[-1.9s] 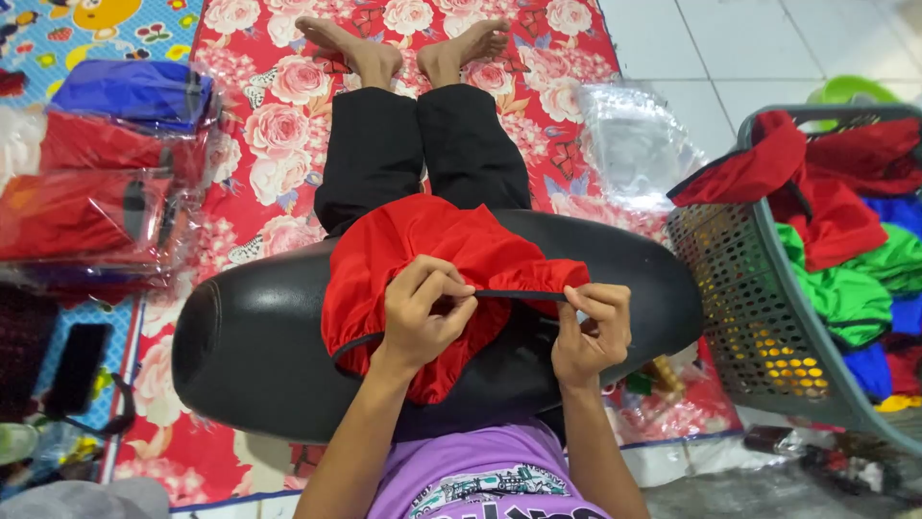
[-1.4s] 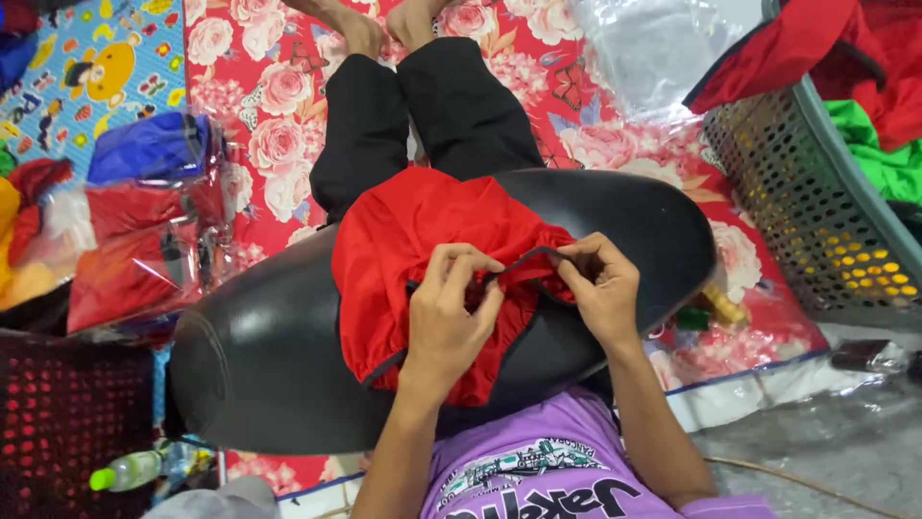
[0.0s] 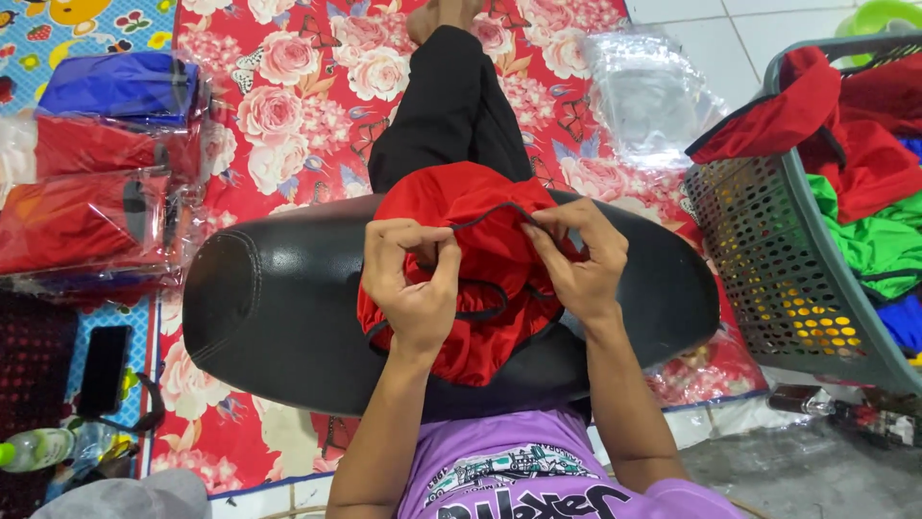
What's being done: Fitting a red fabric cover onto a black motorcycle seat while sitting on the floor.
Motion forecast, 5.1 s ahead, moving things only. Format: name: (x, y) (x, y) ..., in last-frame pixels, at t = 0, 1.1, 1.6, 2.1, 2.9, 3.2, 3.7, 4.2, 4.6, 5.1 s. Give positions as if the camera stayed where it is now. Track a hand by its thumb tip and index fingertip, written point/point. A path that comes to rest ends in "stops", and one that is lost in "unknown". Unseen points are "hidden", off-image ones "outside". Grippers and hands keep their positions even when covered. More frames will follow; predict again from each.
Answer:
red fabric seat cover with black trim: (464, 271) (479, 261) (473, 265) (479, 265) (464, 272) (460, 273) (463, 305) (469, 304) (482, 300) (503, 293)
left hand: (438, 224)/(443, 225) (449, 278)/(448, 293) (443, 268)/(445, 298) (451, 285)/(465, 278) (438, 253)/(442, 277) (384, 280)/(385, 298) (392, 250)/(392, 269) (398, 259)/(397, 280) (405, 264)/(404, 288) (432, 315)/(436, 310)
right hand: (525, 219)/(534, 213) (558, 273)/(559, 283) (566, 269)/(569, 302) (541, 278)/(533, 264) (536, 223)/(541, 242) (592, 216)/(587, 248) (526, 247)/(517, 235) (496, 248)/(487, 257) (568, 226)/(563, 238) (506, 289)/(503, 280)

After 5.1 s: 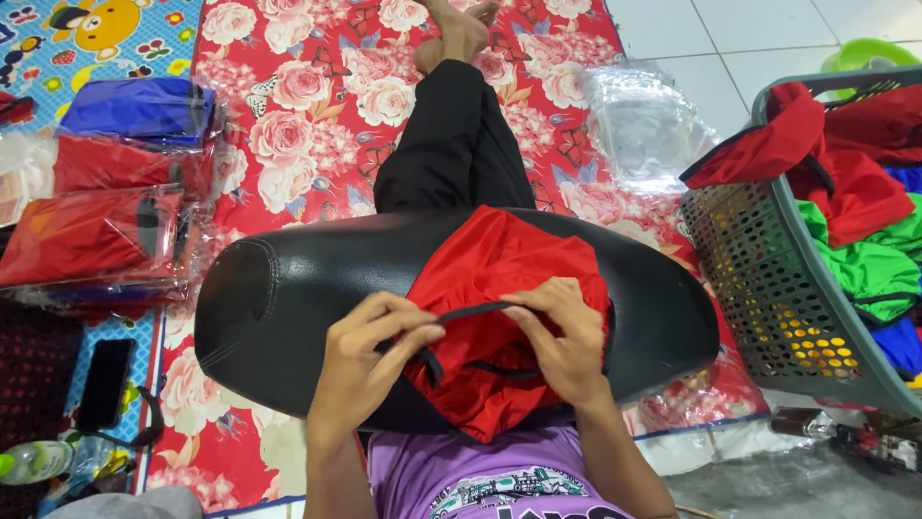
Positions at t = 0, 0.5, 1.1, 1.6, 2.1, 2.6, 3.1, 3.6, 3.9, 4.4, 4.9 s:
red fabric seat cover with black trim: (504, 310) (506, 310) (509, 296) (480, 319) (465, 319) (473, 315) (472, 316) (470, 319) (471, 320) (463, 317) (450, 307)
left hand: (437, 330)/(440, 325) (438, 334)/(438, 321) (467, 289)/(485, 288) (408, 281)/(412, 298) (376, 285)/(384, 294) (378, 280)/(384, 288) (397, 278)/(403, 286) (396, 283)/(395, 321) (401, 284)/(400, 315) (380, 293)/(379, 296) (407, 336)/(401, 302)
right hand: (507, 306)/(504, 298) (523, 325)/(510, 313) (514, 277)/(508, 290) (544, 261)/(538, 270) (548, 276)/(542, 286) (577, 273)/(578, 276) (554, 271)/(553, 274) (538, 284)/(532, 306) (549, 276)/(548, 301) (502, 292)/(502, 286) (469, 282)/(475, 292)

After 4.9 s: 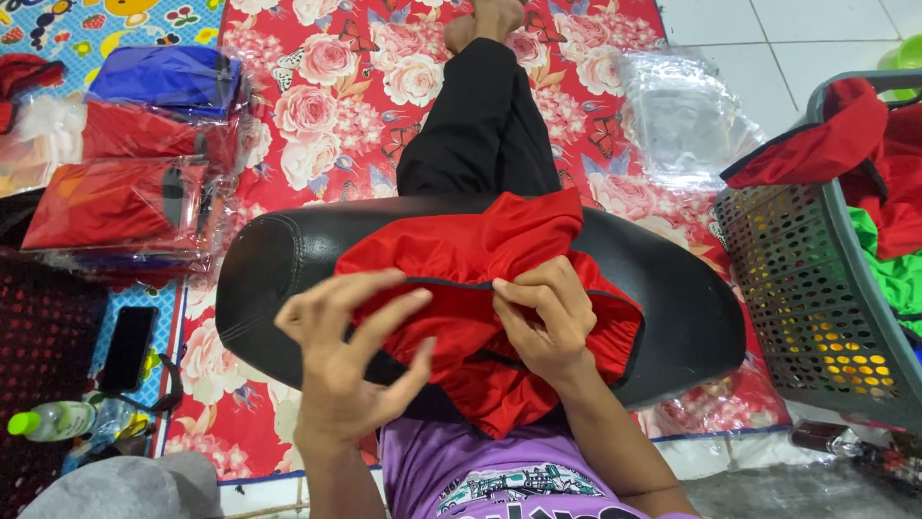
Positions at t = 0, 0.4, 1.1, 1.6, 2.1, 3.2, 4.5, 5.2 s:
red fabric seat cover with black trim: (475, 303) (470, 307) (471, 307) (469, 302) (454, 304) (462, 304) (452, 284) (461, 297)
left hand: (429, 331)/(426, 295) (439, 279)/(439, 286) (437, 290)/(429, 276) (394, 271)/(412, 277) (396, 260)/(411, 264) (425, 273)/(414, 295) (483, 301)/(489, 298) (441, 287)/(459, 288)
right hand: (496, 277)/(503, 288) (486, 277)/(496, 288) (515, 292)/(517, 296) (553, 269)/(549, 281) (520, 314)/(501, 293) (528, 265)/(531, 300) (512, 292)/(509, 304) (568, 268)/(572, 280)

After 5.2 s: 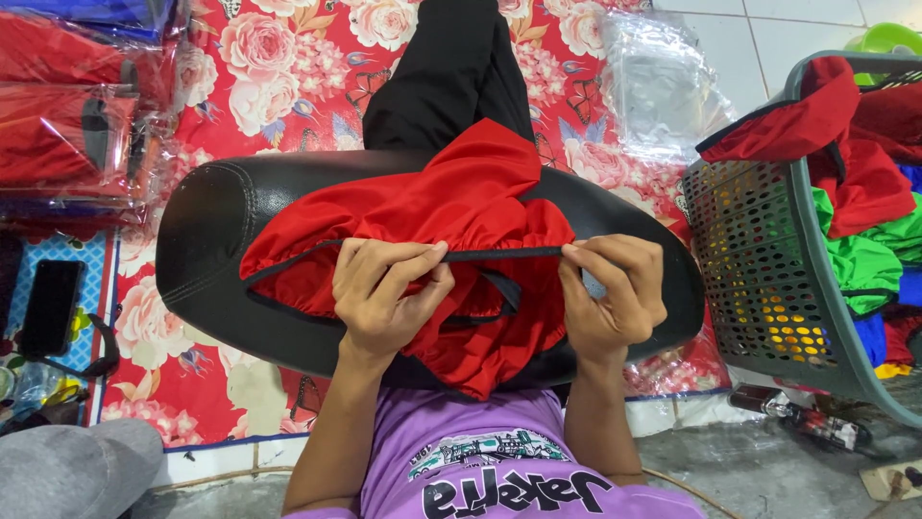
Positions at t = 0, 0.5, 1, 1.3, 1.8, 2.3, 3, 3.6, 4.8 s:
red fabric seat cover with black trim: (447, 259) (462, 258) (464, 266) (464, 265) (463, 265) (461, 241) (455, 254) (464, 232) (468, 250)
left hand: (425, 248)/(446, 250) (435, 247)/(451, 248) (463, 243)/(465, 244) (458, 240)/(444, 268) (446, 254)/(453, 258) (512, 282)/(522, 260) (491, 294)/(454, 339) (534, 245)/(535, 263) (492, 222)/(496, 232)
right hand: (561, 233)/(566, 246) (618, 240)/(621, 248) (537, 253)/(529, 245) (575, 239)/(566, 270) (563, 243)/(569, 247) (574, 247)/(580, 262) (580, 248)/(582, 262) (555, 254)/(568, 265) (570, 237)/(575, 226)

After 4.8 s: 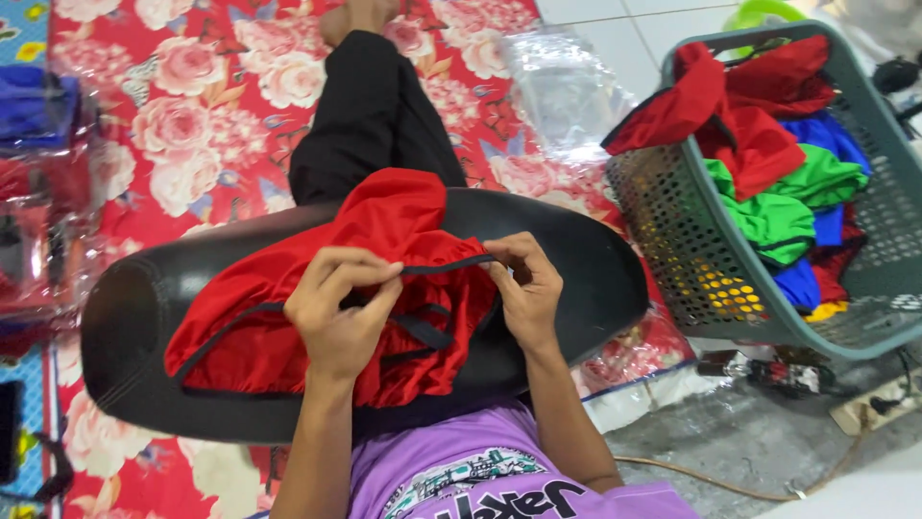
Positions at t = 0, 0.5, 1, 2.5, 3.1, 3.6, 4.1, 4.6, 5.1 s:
red fabric seat cover with black trim: (382, 288) (382, 305) (379, 295) (357, 320) (342, 314) (352, 311) (341, 314) (378, 306) (383, 309)
left hand: (394, 258)/(395, 268) (395, 264)/(400, 296) (372, 256)/(398, 261) (249, 318)/(246, 337) (227, 297)/(223, 309) (290, 306)/(280, 318) (277, 316)/(280, 328) (330, 292)/(333, 305) (362, 299)/(375, 312)
right hand: (483, 253)/(486, 242) (504, 260)/(506, 289) (513, 255)/(513, 261) (470, 243)/(466, 255) (452, 339)/(456, 279) (478, 298)/(466, 270) (418, 276)/(413, 282) (524, 219)/(532, 225) (462, 289)/(454, 284)

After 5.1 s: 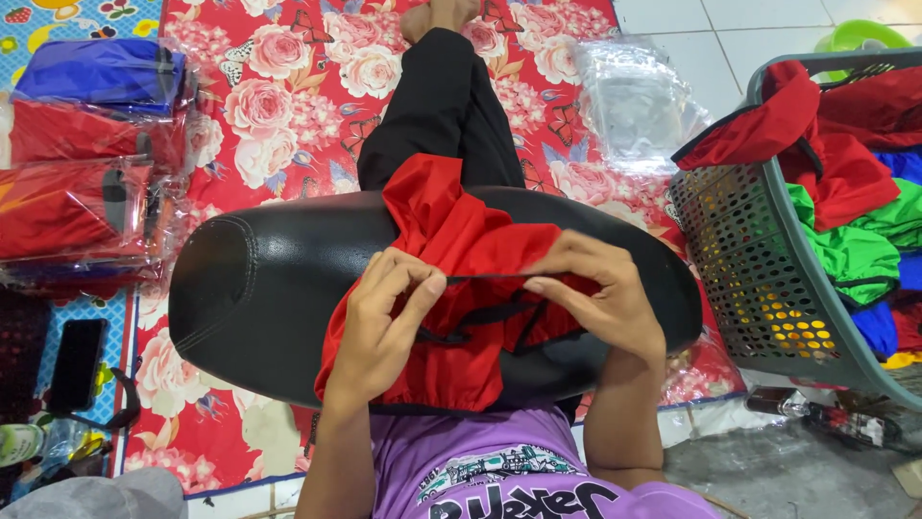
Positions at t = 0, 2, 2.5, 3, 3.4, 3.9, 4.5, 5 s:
red fabric seat cover with black trim: (454, 288) (436, 291) (445, 277) (444, 267) (458, 273) (456, 275) (454, 281) (453, 282)
right hand: (530, 279)/(523, 273) (559, 235)/(565, 255) (555, 247)/(564, 266) (523, 236)/(524, 251) (562, 219)/(557, 223) (602, 220)/(609, 222) (542, 230)/(540, 258) (546, 230)/(545, 260)

